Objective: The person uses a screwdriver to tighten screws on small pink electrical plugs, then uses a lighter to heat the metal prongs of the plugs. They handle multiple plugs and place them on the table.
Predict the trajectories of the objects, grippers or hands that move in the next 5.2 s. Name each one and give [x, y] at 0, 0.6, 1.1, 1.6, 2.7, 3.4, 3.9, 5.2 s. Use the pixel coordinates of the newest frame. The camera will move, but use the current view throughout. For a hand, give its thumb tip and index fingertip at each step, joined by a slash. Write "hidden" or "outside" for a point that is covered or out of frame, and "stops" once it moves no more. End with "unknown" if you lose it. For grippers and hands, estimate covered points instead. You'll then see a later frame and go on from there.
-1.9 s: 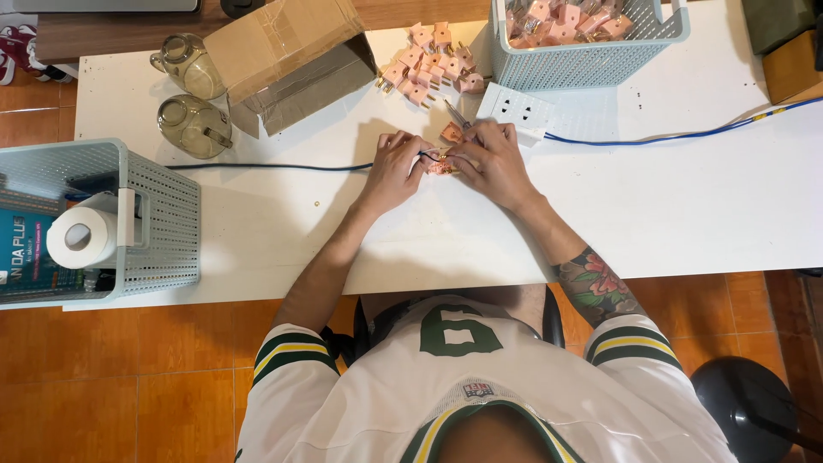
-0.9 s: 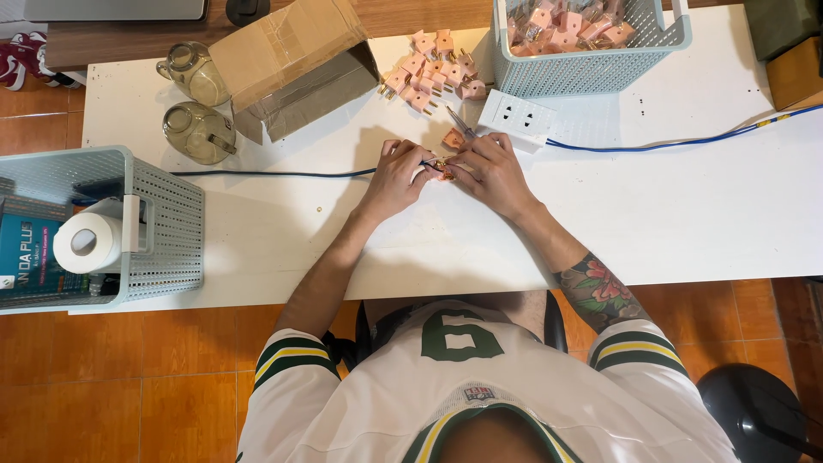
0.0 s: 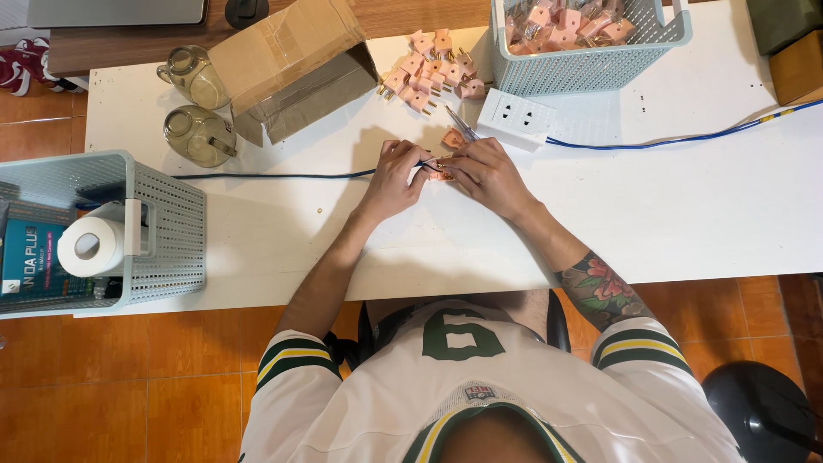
right hand: [447, 168]/[445, 165] [440, 168]/[445, 163] [453, 157]/[458, 150] [454, 159]/[458, 152] [454, 158]/[452, 151] [449, 162]/[450, 155] [443, 166]/[448, 159] [448, 164]/[454, 163]

